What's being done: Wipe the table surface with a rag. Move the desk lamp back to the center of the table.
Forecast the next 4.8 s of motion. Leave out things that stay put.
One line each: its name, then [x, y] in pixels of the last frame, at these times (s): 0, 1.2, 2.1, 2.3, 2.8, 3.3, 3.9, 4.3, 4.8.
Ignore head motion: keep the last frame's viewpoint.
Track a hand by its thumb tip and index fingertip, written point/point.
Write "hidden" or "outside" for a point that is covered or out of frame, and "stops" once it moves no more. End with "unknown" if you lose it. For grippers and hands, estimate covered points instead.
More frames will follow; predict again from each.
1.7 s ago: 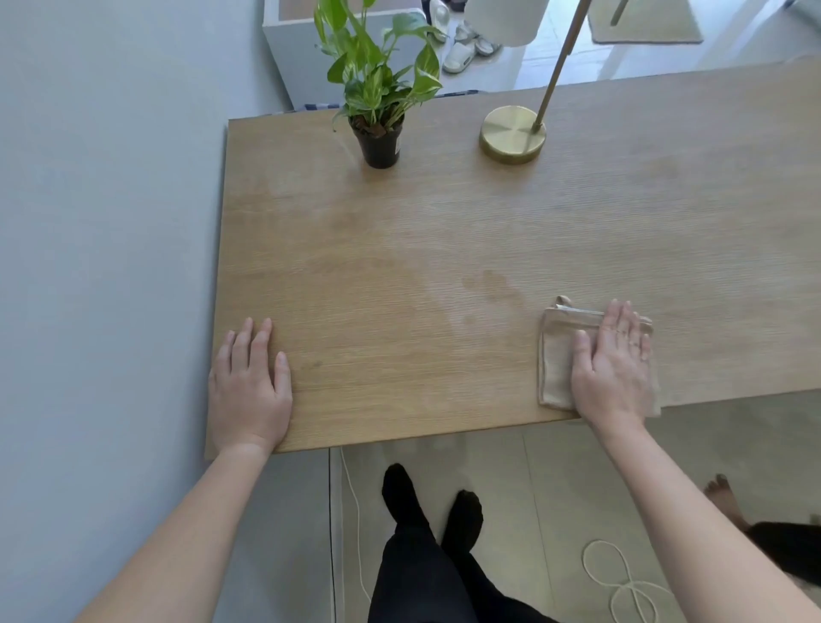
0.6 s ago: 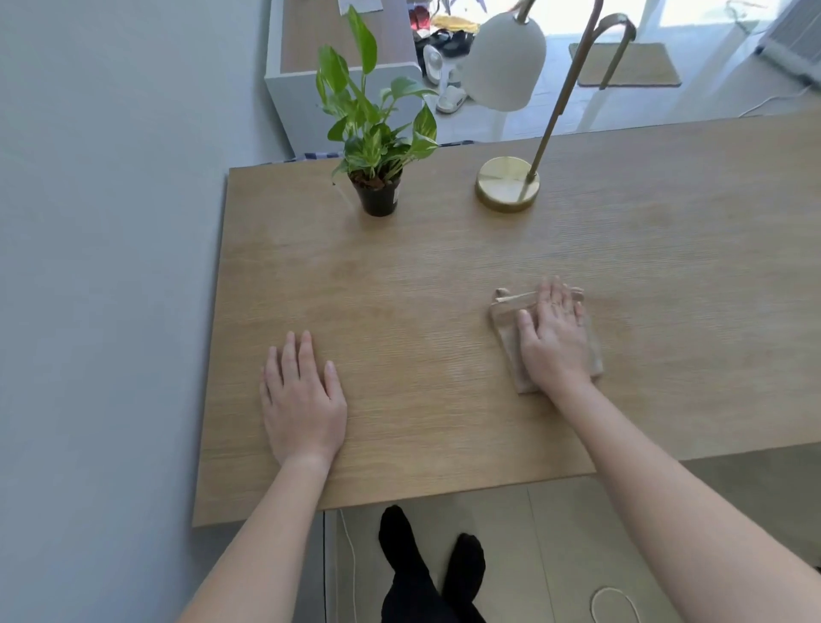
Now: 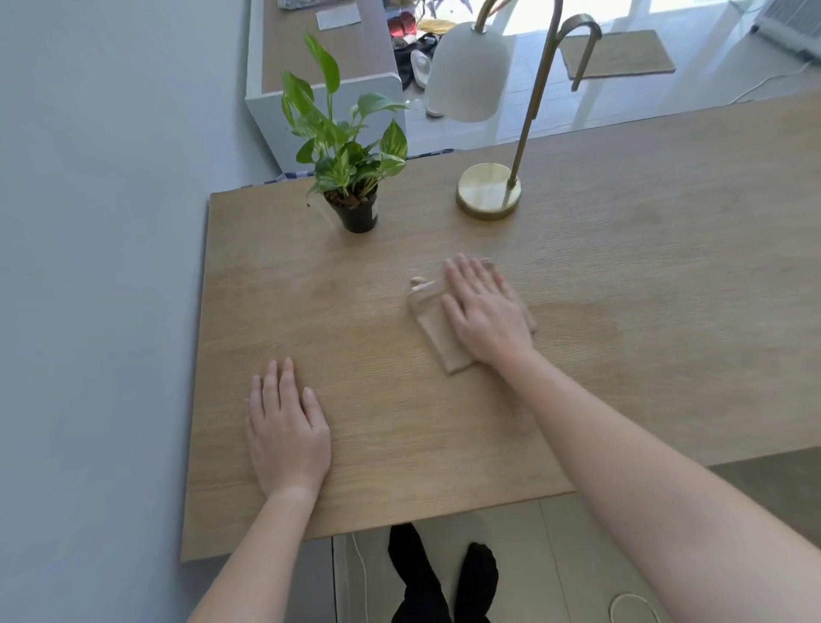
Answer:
beige cloth rag: [470, 316] [500, 339] [439, 449] stops
left hand: [304, 392]/[282, 366] [305, 394]/[283, 367] [305, 397]/[282, 367] [304, 401]/[281, 367] [332, 404]/[326, 376] [403, 262]/[402, 247] outside outside [499, 15]/outside
right hand: [446, 291]/[453, 255] [464, 329]/[464, 291] [385, 443]/[390, 394] [385, 448]/[390, 399] [443, 411]/[436, 389] [531, 263]/[522, 261] [544, 125]/[558, 111] [522, 124]/[519, 138] [524, 144]/[524, 168]

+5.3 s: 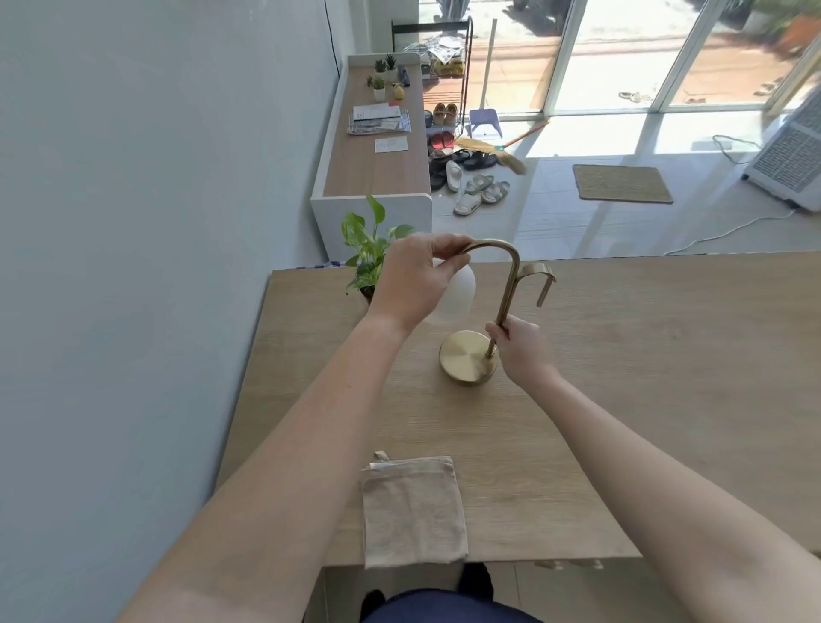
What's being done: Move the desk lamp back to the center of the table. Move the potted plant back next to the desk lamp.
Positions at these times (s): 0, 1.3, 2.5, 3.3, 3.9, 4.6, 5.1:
brass desk lamp with white shade: [505, 303] [533, 353] stops
green plant in black pot: [372, 263] [372, 263] [372, 263] [374, 273] [370, 313] [373, 347] [374, 362]
left hand: [466, 260]/[471, 244] [495, 328]/[500, 306] [335, 282]/[351, 291] [335, 279]/[355, 287] [314, 314]/[349, 323] [323, 356]/[351, 361] [329, 368]/[349, 370]
right hand: [493, 326]/[494, 345] [515, 375]/[516, 392] [411, 296]/[403, 292] [407, 297]/[395, 292] [408, 336]/[392, 331] [407, 382]/[400, 366] [406, 396]/[392, 386]

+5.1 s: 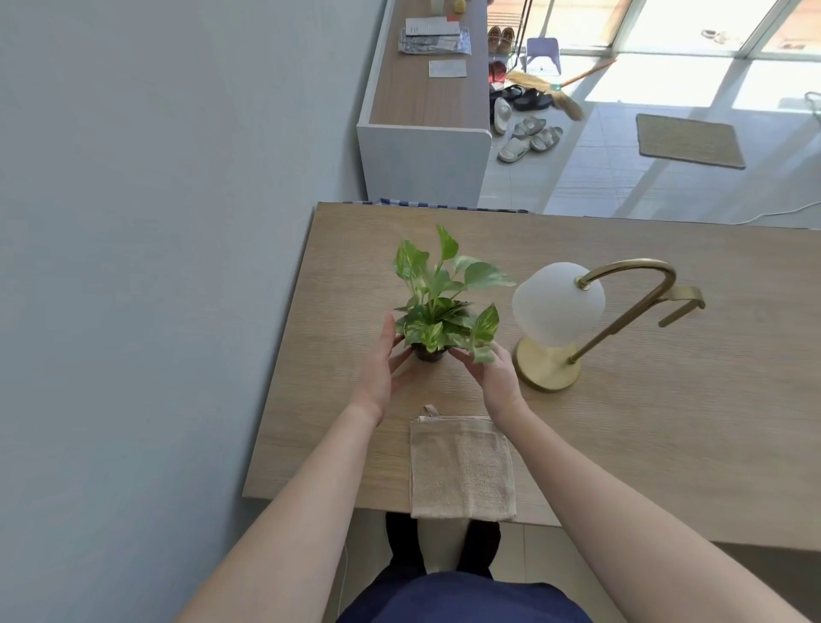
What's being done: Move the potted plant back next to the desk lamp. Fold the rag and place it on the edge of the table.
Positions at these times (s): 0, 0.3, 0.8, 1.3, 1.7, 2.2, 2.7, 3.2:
beige cloth rag: [462, 465] [462, 465] [466, 466] [464, 470] [495, 468] [634, 509] [623, 470] [642, 474]
left hand: [394, 315]/[410, 318] [387, 320]/[408, 325] [438, 434]/[433, 412] [432, 441]/[423, 429] [471, 449]/[468, 432] [605, 483]/[608, 465] [637, 475]/[625, 427] [632, 496]/[622, 441]
right hand: [469, 352]/[453, 340] [468, 359]/[454, 341] [494, 429]/[495, 421] [489, 436]/[494, 433] [530, 447]/[537, 451] [686, 488]/[686, 486] [667, 468]/[672, 433] [641, 489]/[646, 445]

